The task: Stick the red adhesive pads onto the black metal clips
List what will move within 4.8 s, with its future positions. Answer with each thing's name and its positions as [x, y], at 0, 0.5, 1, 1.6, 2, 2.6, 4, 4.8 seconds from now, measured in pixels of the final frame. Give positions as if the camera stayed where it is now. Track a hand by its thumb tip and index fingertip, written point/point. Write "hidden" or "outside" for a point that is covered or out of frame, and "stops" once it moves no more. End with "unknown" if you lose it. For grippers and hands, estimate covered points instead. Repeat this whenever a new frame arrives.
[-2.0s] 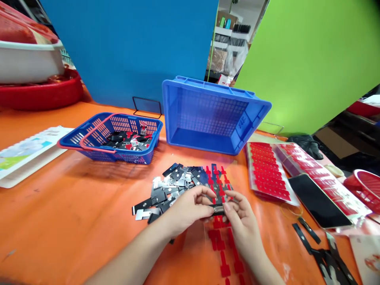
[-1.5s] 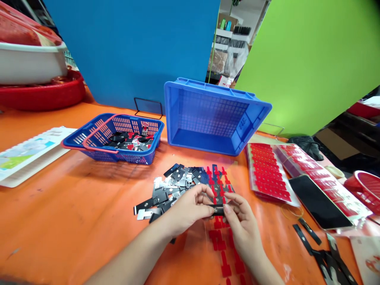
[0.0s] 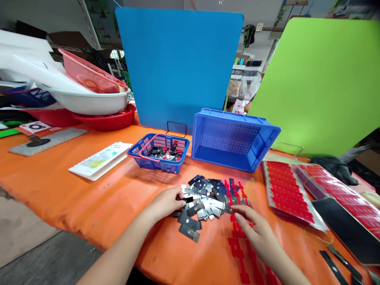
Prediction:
black metal clip: [188, 199] [225, 210] [225, 213] [228, 216] [220, 208] [218, 203] [215, 199] [221, 203]
black metal clip: hidden hidden [238, 215] [243, 220] [224, 220] stops
clear sheet of red adhesive pads: [244, 230] [244, 230] [244, 230] [244, 230] [244, 230] [244, 230] [244, 227] [240, 222]
left hand: [184, 202]/[182, 202] [235, 204]/[232, 208] [231, 200]/[232, 215] [234, 211]/[237, 218] [226, 201]/[231, 199] [221, 192]/[229, 196] [219, 191]/[223, 190] [226, 195]/[232, 195]
right hand: [238, 216]/[232, 210] [245, 206]/[240, 201] [238, 207]/[233, 206] [240, 203]/[237, 207] [308, 251]/[305, 252] [268, 231]/[265, 230] [240, 202]/[236, 201] [244, 225]/[240, 214]

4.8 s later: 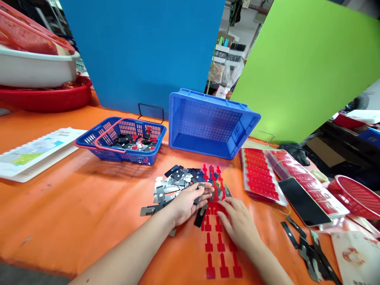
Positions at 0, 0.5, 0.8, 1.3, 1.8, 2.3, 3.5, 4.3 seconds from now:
black metal clip: [198, 196] [200, 192] [200, 191] [201, 193] [198, 196] [200, 198] [207, 196] [207, 197]
left hand: [203, 187]/[210, 186] [208, 191]/[211, 191] [207, 191]/[211, 191] [206, 192]/[212, 192] [194, 179]/[209, 183] [193, 178]/[211, 182] [210, 206]/[217, 187] [211, 208]/[217, 189]
right hand: [221, 213]/[217, 202] [214, 209]/[213, 203] [215, 210]/[214, 202] [215, 206]/[214, 207] [213, 194]/[214, 192] [207, 195]/[207, 194] [212, 195]/[212, 192] [212, 195]/[212, 193]

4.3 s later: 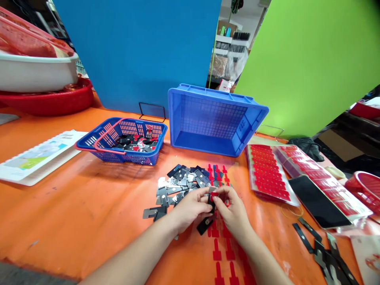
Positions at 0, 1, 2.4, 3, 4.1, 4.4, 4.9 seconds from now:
black metal clip: [211, 199] [212, 200] [210, 201] [212, 204] [214, 202] [201, 192] hidden
black metal clip: [205, 225] [205, 225] [205, 225] [205, 225] [205, 225] [205, 225] [210, 201]
red adhesive pad: [214, 196] [214, 196] [211, 197] [213, 196] [214, 194] [200, 181] hidden
left hand: [215, 212]/[222, 191] [215, 211]/[221, 192] [216, 202]/[218, 193] [220, 206]/[222, 196] [220, 208]/[222, 199] [204, 185]/[205, 186] [201, 182]/[202, 186]
right hand: [217, 197]/[217, 195] [217, 198]/[216, 195] [217, 200]/[213, 197] [218, 194]/[217, 195] [216, 191]/[212, 194] [218, 201]/[217, 204] [219, 203]/[222, 208]

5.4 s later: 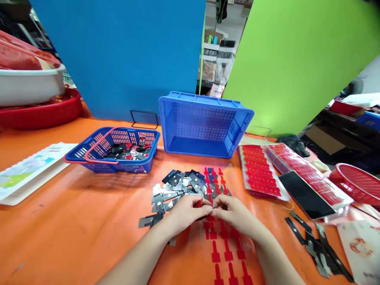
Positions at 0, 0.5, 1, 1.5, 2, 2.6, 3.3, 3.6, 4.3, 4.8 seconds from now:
left hand: [211, 208]/[211, 213] [211, 198]/[210, 204] [212, 203]/[211, 208] [213, 205]/[213, 210] [212, 205]/[212, 211] [213, 207]/[211, 212] [209, 210]/[212, 196] [211, 213]/[216, 196] stops
right hand: [212, 212]/[215, 215] [234, 199]/[230, 196] [229, 213]/[225, 210] [230, 215]/[225, 210] [229, 215]/[224, 209] [231, 214]/[229, 216] [216, 197]/[218, 194] [216, 200]/[216, 197] stops

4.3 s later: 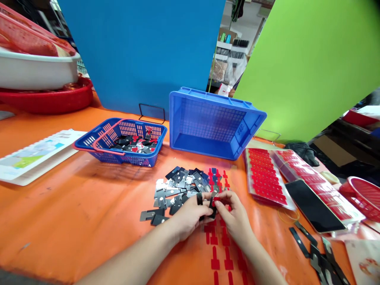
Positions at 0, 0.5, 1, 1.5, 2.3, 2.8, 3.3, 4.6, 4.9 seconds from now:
clear sheet of red adhesive pads: [223, 222] [223, 222] [223, 222] [223, 222] [223, 222] [223, 222] [223, 222] [223, 222] [232, 217]
left hand: [215, 213]/[219, 196] [215, 213]/[219, 197] [216, 213]/[219, 198] [215, 213]/[219, 197] [215, 212]/[219, 199] [218, 206]/[217, 198] [218, 208]/[218, 203] [188, 176]/[186, 176] [198, 190]/[201, 186]
right hand: [219, 203]/[219, 199] [219, 203]/[219, 199] [219, 203]/[219, 200] [219, 204]/[218, 200] [220, 206]/[216, 203] [219, 202]/[218, 201] [220, 198]/[219, 198] [229, 197]/[225, 189] [229, 197]/[226, 186]

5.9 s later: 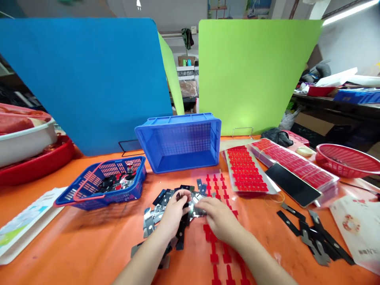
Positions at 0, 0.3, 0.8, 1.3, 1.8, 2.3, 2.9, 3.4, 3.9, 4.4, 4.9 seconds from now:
black metal clip: hidden hidden hidden hidden [200, 198] [200, 198] [198, 204] [175, 204] [179, 222] [174, 212] [183, 219]
clear sheet of red adhesive pads: [221, 222] [223, 218] [234, 215] [229, 216] [225, 216] [224, 216] [220, 217] [213, 218] [201, 228] stops
pile of black and silver metal clips: [168, 214] [168, 214] [168, 214] [169, 210] [165, 215] [161, 219] [153, 219] stops
left hand: [189, 196]/[189, 195] [192, 194]/[191, 190] [206, 203]/[214, 206] [195, 212]/[208, 208] [196, 203]/[208, 194] [177, 215]/[189, 205] [206, 206]/[200, 202] [182, 197]/[185, 200] [197, 219]/[201, 215] [186, 204]/[192, 207] [196, 210]/[201, 212]
right hand: [212, 213]/[195, 206] [200, 233]/[193, 233] [223, 204]/[220, 213] [225, 208]/[219, 213] [224, 205]/[218, 211] [221, 209]/[214, 215] [217, 209]/[210, 216] [210, 213]/[205, 205] [199, 208]/[196, 206] [219, 207]/[219, 209] [220, 215]/[220, 214]

